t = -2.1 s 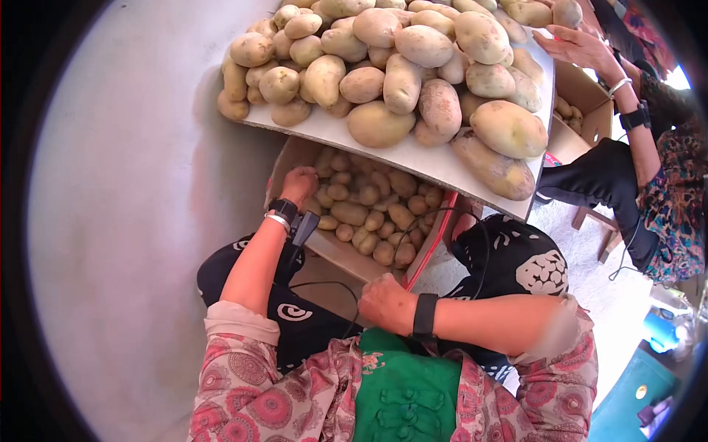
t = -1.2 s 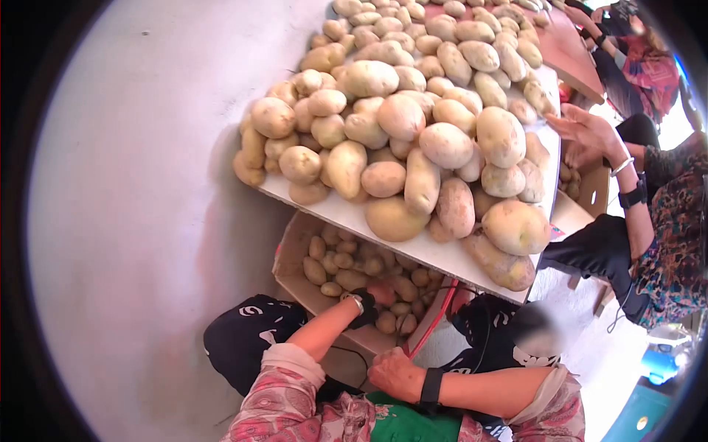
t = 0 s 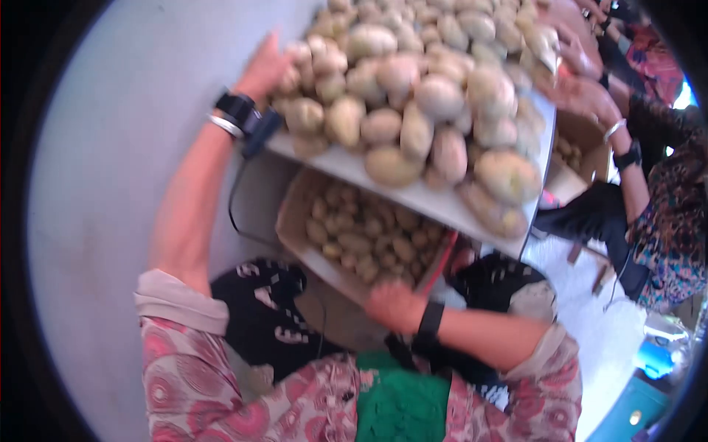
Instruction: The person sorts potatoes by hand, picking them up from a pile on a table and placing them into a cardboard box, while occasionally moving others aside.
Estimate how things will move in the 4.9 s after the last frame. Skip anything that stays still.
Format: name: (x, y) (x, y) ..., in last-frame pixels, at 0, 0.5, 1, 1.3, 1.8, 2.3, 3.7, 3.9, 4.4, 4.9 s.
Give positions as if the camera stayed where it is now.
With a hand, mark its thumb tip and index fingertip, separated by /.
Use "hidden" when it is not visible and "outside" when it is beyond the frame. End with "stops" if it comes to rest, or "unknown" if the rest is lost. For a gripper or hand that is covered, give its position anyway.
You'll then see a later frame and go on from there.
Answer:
pale oval potato: hidden hidden hidden hidden (324, 264) (294, 21) hidden hidden hidden hidden
left hand: (300, 51)/(278, 27) (262, 145)/(265, 134) (208, 151)/(211, 142) (200, 157)/(201, 148) (218, 145)/(218, 134) (210, 148)/(210, 137) (198, 156)/(198, 153) (199, 154)/(200, 152) (198, 154)/(201, 147) (215, 143)/(215, 134)
right hand: (377, 311)/(380, 311) (415, 263)/(413, 262) (375, 226)/(371, 213) (370, 234)/(370, 218) (327, 275)/(324, 246) (289, 28)/(301, 5) (382, 250)/(379, 240) (368, 268)/(362, 259) (369, 280)/(368, 270) (332, 245)/(342, 224)

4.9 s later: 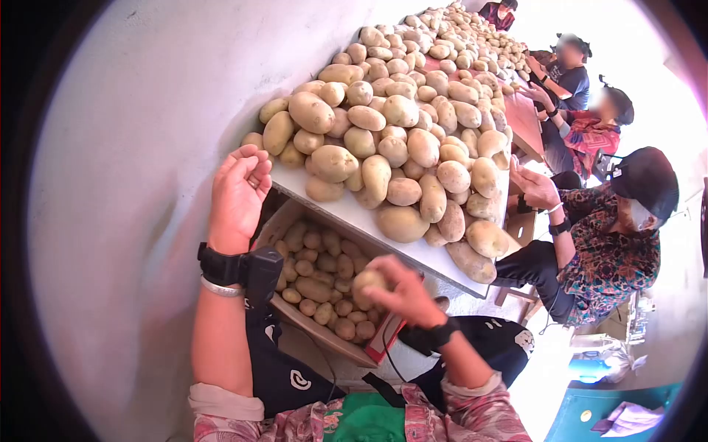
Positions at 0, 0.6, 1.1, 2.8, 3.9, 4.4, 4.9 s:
rounded tan potato: (368, 287) (401, 162) hidden hidden hidden hidden hidden
left hand: (251, 157)/(250, 147) (259, 156)/(261, 147) (255, 158)/(256, 152) (247, 169)/(250, 158) (199, 316)/(192, 307) (238, 310)/(229, 305) (270, 307)/(260, 301)
right hand: (368, 291)/(371, 271) (403, 169)/(404, 153) (365, 252)/(364, 243) (353, 298)/(352, 285) (389, 313)/(389, 288) (468, 294)/(466, 282) (495, 303)/(489, 295)

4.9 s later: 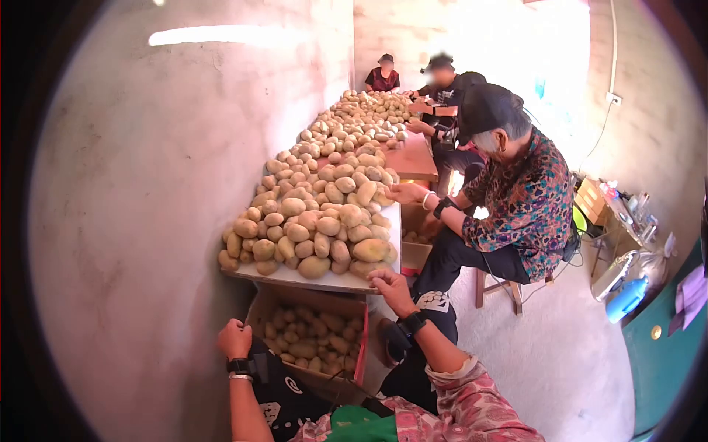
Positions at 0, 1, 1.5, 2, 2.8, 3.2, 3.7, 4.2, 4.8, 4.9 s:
large yellow oval potato: (372, 250) (372, 250) (372, 250) (372, 250) (367, 254) (399, 226) (376, 270) (347, 310) (320, 344) (320, 344)
left hand: (245, 328)/(240, 327) (238, 337)/(231, 340) (240, 348)/(234, 347) (274, 355)/(254, 338) (266, 339)/(252, 336) stops
right hand: (374, 279)/(369, 277) (425, 298)/(434, 298) (421, 301)/(428, 300) (405, 296)/(409, 296) (368, 262)/(368, 236) (394, 222)/(392, 216) (368, 258)/(350, 259) (325, 293)/(324, 285) (373, 257)/(378, 246) (379, 251)/(382, 244)

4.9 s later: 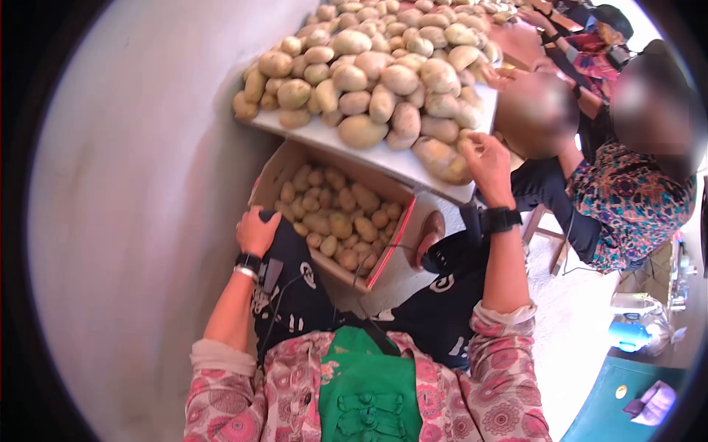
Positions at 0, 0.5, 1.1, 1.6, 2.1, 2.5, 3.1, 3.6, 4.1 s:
long purple-tinged potato: (440, 160) (430, 159) (431, 170) (428, 167) (422, 176) (344, 210) (294, 208) stops
right hand: (465, 146)/(471, 138) (440, 172)/(450, 152) (437, 191)/(443, 154) (424, 188)/(442, 165) (420, 204)/(424, 167) (358, 210)/(351, 181) (394, 125)/(395, 100) (426, 89)/(439, 59) (436, 81)/(461, 53)

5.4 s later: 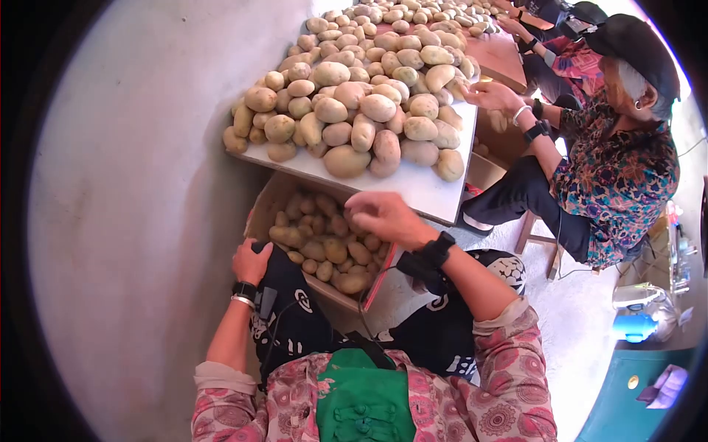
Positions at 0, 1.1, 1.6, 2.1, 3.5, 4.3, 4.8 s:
pale oblong potato: (420, 128) (418, 127) (426, 120) (419, 154) hidden hidden hidden
pinkish oval potato: (377, 106) (377, 106) (377, 106) (377, 106) (377, 106) (384, 100) (299, 227)
left hand: (269, 245)/(254, 242) (270, 244)/(255, 242) (271, 246)/(258, 241) (270, 247)/(254, 243) (318, 138)/(302, 104) (390, 117)/(393, 90) (293, 204)/(297, 204)
right hand: (360, 219)/(352, 208) (415, 140)/(422, 115) (419, 127)/(435, 107) (440, 124)/(418, 124) (413, 128)/(407, 126) (438, 118)/(433, 115) (457, 113)/(453, 109)

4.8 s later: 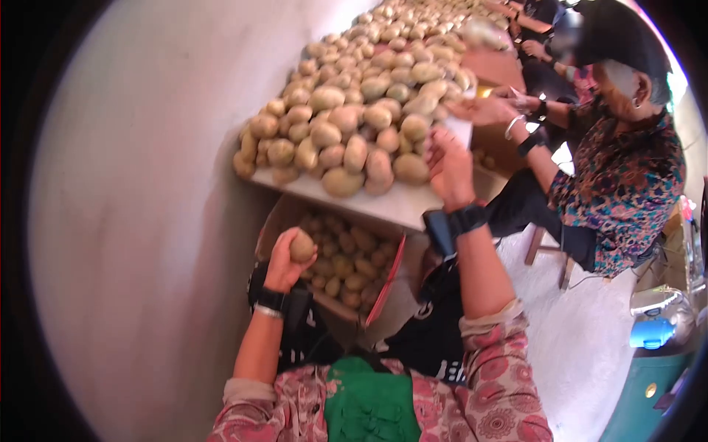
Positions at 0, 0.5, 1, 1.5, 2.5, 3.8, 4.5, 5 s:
pinkish oval potato: (301, 246) (330, 258) hidden hidden hidden hidden hidden hidden
round yellowish potato: (415, 127) (415, 127) (415, 127) (415, 127) (395, 158) hidden hidden hidden
left hand: (293, 227)/(298, 226) (331, 245)/(328, 239) (295, 242)/(295, 233) (205, 245)/(204, 239) (225, 234)/(225, 229) (240, 161)/(242, 157) stops
right hand: (439, 133)/(435, 129) (508, 165)/(501, 158) (478, 173)/(471, 166) (408, 159)/(406, 148) (381, 171)/(388, 144) (310, 189)/(310, 182) (339, 166)/(351, 138) (341, 159)/(347, 136)

